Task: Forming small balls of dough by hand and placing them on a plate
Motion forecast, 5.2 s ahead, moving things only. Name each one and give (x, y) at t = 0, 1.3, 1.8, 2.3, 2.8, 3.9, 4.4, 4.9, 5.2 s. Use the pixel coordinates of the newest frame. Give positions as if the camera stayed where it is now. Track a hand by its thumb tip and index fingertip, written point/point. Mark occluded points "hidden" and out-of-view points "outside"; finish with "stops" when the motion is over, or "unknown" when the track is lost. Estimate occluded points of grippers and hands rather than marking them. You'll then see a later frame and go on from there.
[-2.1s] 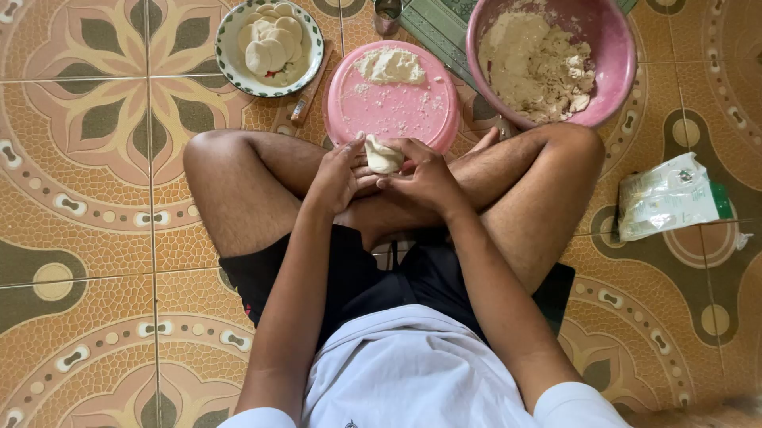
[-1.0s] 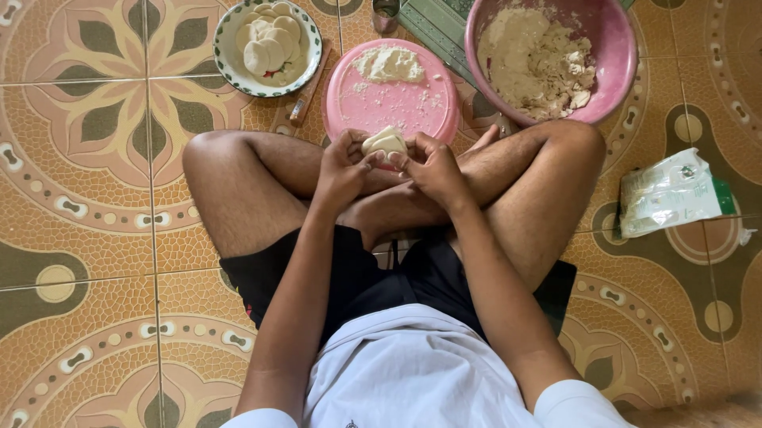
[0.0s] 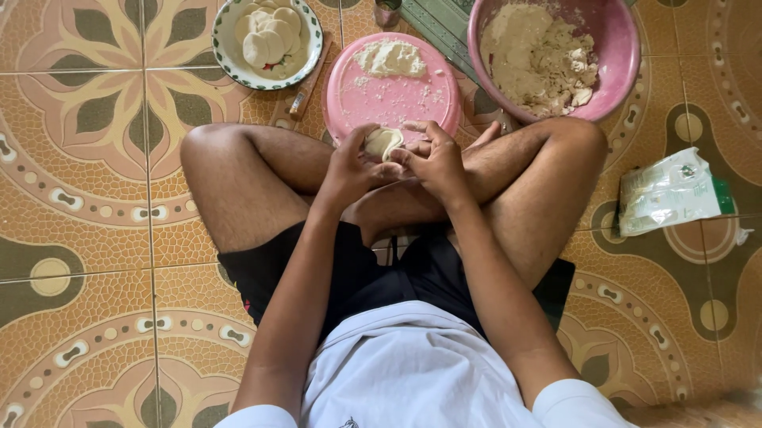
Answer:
small piece of white dough: (383, 144) (393, 142) (399, 149) (391, 145) (381, 146) (389, 142) (391, 144) (398, 152) (389, 150)
left hand: (402, 168)/(381, 124) (385, 151)/(384, 141) (391, 159)/(391, 150) (381, 149)/(381, 151) (377, 142)/(381, 142) (393, 151)/(388, 139) (393, 151)/(390, 139) (395, 159)/(387, 133) (392, 158)/(384, 154)
right hand: (395, 150)/(407, 124) (389, 157)/(400, 138) (402, 141)/(405, 135) (401, 150)/(417, 109) (388, 150)/(383, 140) (392, 144)/(395, 138) (390, 151)/(392, 146) (400, 141)/(399, 143) (383, 159)/(390, 149)

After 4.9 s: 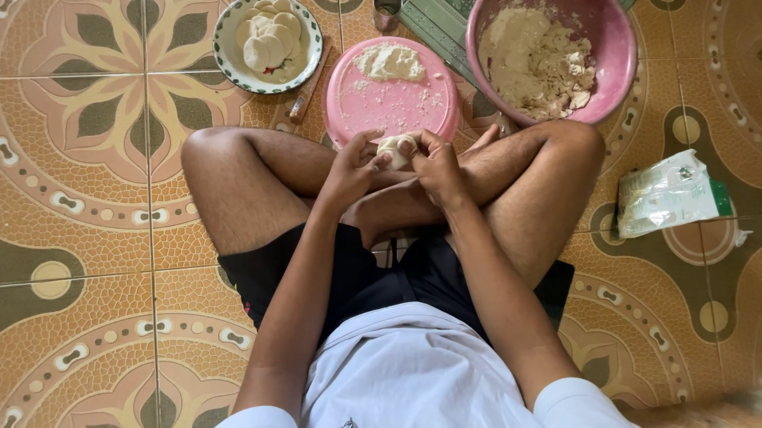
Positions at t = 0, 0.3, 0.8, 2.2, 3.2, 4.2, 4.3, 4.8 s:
left hand: (392, 157)/(384, 132) (389, 157)/(382, 152) (379, 161)/(379, 149) (378, 154)/(378, 150) (373, 165)/(380, 146) (387, 158)/(390, 145) (374, 165)/(381, 147) (384, 151)/(383, 146)
right hand: (398, 140)/(397, 142) (381, 157)/(388, 147) (388, 155)/(392, 141) stops

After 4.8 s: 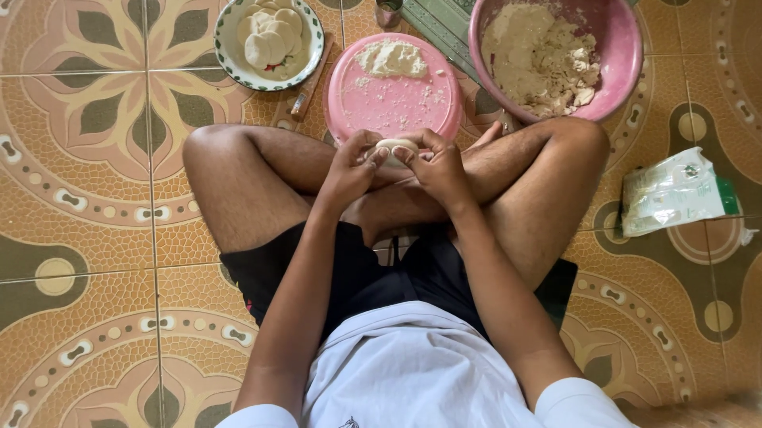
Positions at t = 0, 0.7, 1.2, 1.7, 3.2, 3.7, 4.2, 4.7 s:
small piece of white dough: (395, 151) (393, 150) (390, 153) (394, 150) (392, 158) (394, 151) (395, 150) (383, 126)
left hand: (387, 150)/(386, 145) (391, 155)/(387, 143) (382, 152)/(382, 146) (382, 164)/(382, 135) (385, 154)/(386, 135) (387, 157)/(387, 132) (376, 167)/(384, 143) (373, 136)/(372, 132)
right hand: (393, 150)/(398, 137) (399, 152)/(403, 150) (395, 157)/(402, 151) (392, 154)/(398, 141) (391, 157)/(395, 156) (400, 148)/(399, 147) (395, 142)/(399, 144) (386, 116)/(390, 118)

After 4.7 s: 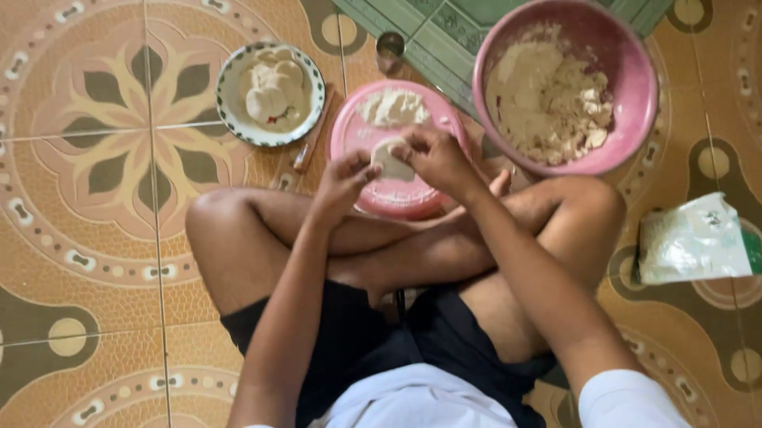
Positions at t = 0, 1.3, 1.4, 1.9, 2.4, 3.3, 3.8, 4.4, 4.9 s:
small piece of white dough: (392, 159) (377, 152) (377, 151) (383, 143) (381, 143) (379, 144) (377, 152) (380, 145) (377, 145)
left hand: (382, 168)/(380, 164) (364, 134)/(370, 135) (372, 137)/(373, 132) (380, 151)/(368, 121) (371, 144)/(374, 146) (377, 141)/(378, 132) (372, 143)/(374, 133) (374, 143)/(375, 138) (378, 142)/(379, 135)
right hand: (395, 150)/(399, 152) (380, 142)/(382, 145) (389, 135)/(387, 129) (392, 133)/(396, 136) (389, 145)/(385, 126) (382, 147)/(383, 146) (373, 152)/(377, 162) (381, 136)/(382, 152) (379, 133)/(381, 149)

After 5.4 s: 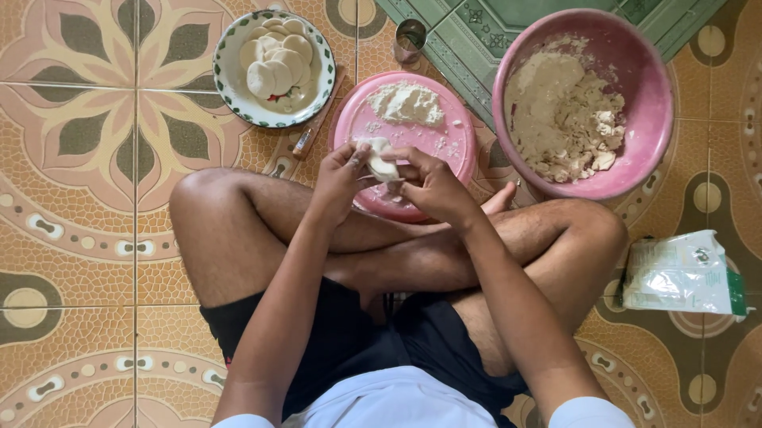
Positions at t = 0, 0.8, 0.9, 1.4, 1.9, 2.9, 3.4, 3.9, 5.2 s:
small piece of white dough: (380, 159) (393, 159) (393, 160) (396, 155) (400, 156) stops
left hand: (365, 146)/(370, 150) (399, 178)/(386, 137) (403, 178)/(388, 140) (389, 165)/(387, 139) (396, 161)/(395, 146) (395, 162)/(391, 147) (393, 160)/(392, 148) (392, 166)/(393, 152) (392, 162)/(385, 151)
right hand: (391, 184)/(383, 151) (395, 156)/(394, 151) (395, 157)/(396, 155) (398, 156)/(401, 155) (402, 153)/(404, 151) (417, 148)/(413, 154) (398, 165)/(403, 164) (398, 163)/(402, 148) (400, 157)/(406, 139)

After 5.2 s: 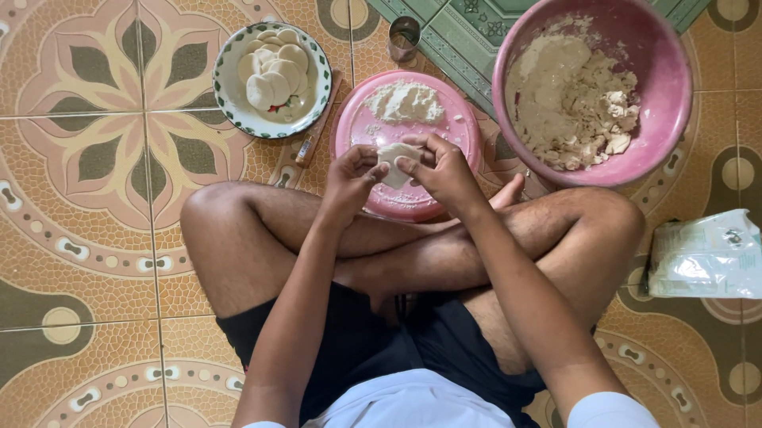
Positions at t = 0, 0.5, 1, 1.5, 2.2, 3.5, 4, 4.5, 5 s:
small piece of white dough: (398, 164) (398, 160) (393, 159) (396, 163) (390, 168) (396, 165) (391, 172) (396, 171) (382, 175)
left hand: (390, 165)/(383, 155) (393, 170)/(381, 149) (386, 163)/(380, 143) (389, 168)/(381, 137) (387, 170)/(384, 158) (392, 171)/(383, 163) (384, 169)/(380, 149) (386, 165)/(384, 158) (371, 158)/(376, 153)
right hand: (397, 159)/(403, 140) (403, 162)/(409, 150) (401, 157)/(412, 155) (398, 168)/(408, 166) (391, 173)/(393, 165) (396, 169)/(402, 160) (395, 167)/(396, 153) (402, 155)/(406, 146) (389, 168)/(387, 155)

